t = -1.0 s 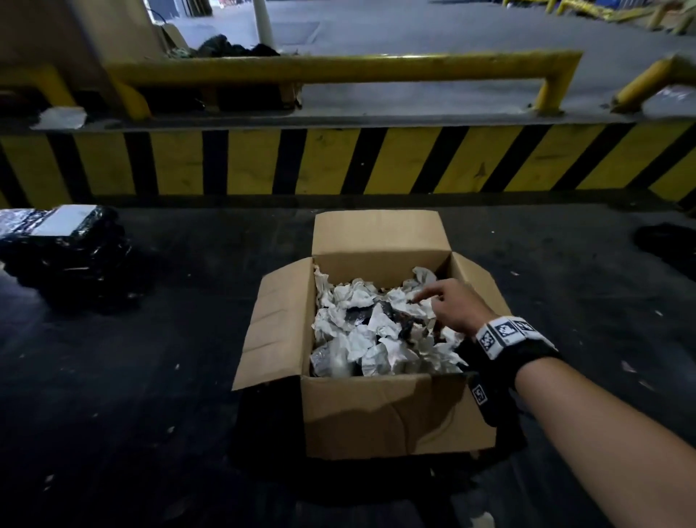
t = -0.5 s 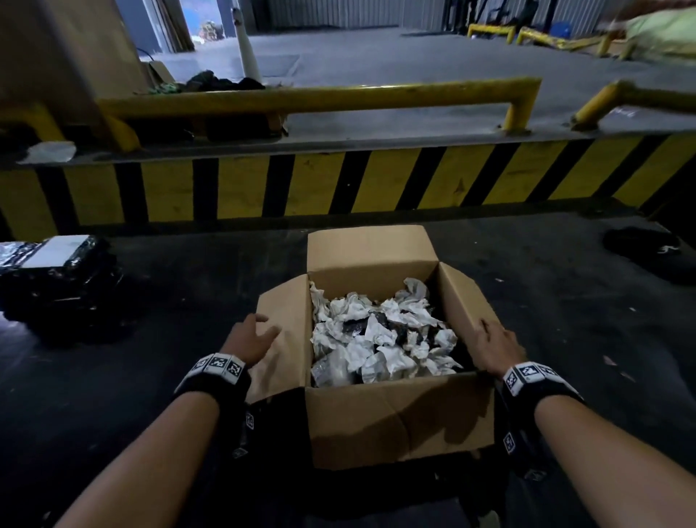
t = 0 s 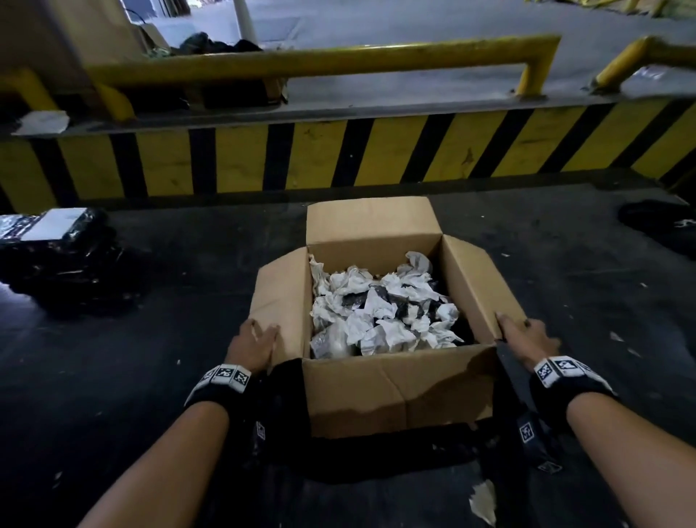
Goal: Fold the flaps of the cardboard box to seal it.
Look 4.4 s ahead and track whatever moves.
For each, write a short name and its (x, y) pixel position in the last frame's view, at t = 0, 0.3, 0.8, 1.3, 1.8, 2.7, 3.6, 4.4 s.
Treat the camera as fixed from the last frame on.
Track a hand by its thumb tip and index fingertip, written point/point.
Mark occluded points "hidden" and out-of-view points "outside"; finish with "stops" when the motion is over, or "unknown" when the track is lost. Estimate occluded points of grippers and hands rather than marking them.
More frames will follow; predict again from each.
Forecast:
brown cardboard box: (383, 321) (386, 325) (397, 324) (391, 324) (404, 336) (379, 300) (384, 308) (391, 310)
left hand: (275, 327)/(252, 323) (284, 294)/(265, 274) (410, 416)/(391, 347) (394, 436)/(399, 357) (401, 438)/(397, 363) (337, 263)/(321, 243) (330, 272)/(327, 271) (339, 303)/(335, 285)
right hand: (496, 312)/(526, 325) (516, 306)/(531, 273) (443, 404)/(442, 347) (440, 419)/(442, 348) (457, 426)/(441, 373) (417, 305)/(406, 283) (412, 301)/(414, 252) (420, 306)/(426, 281)

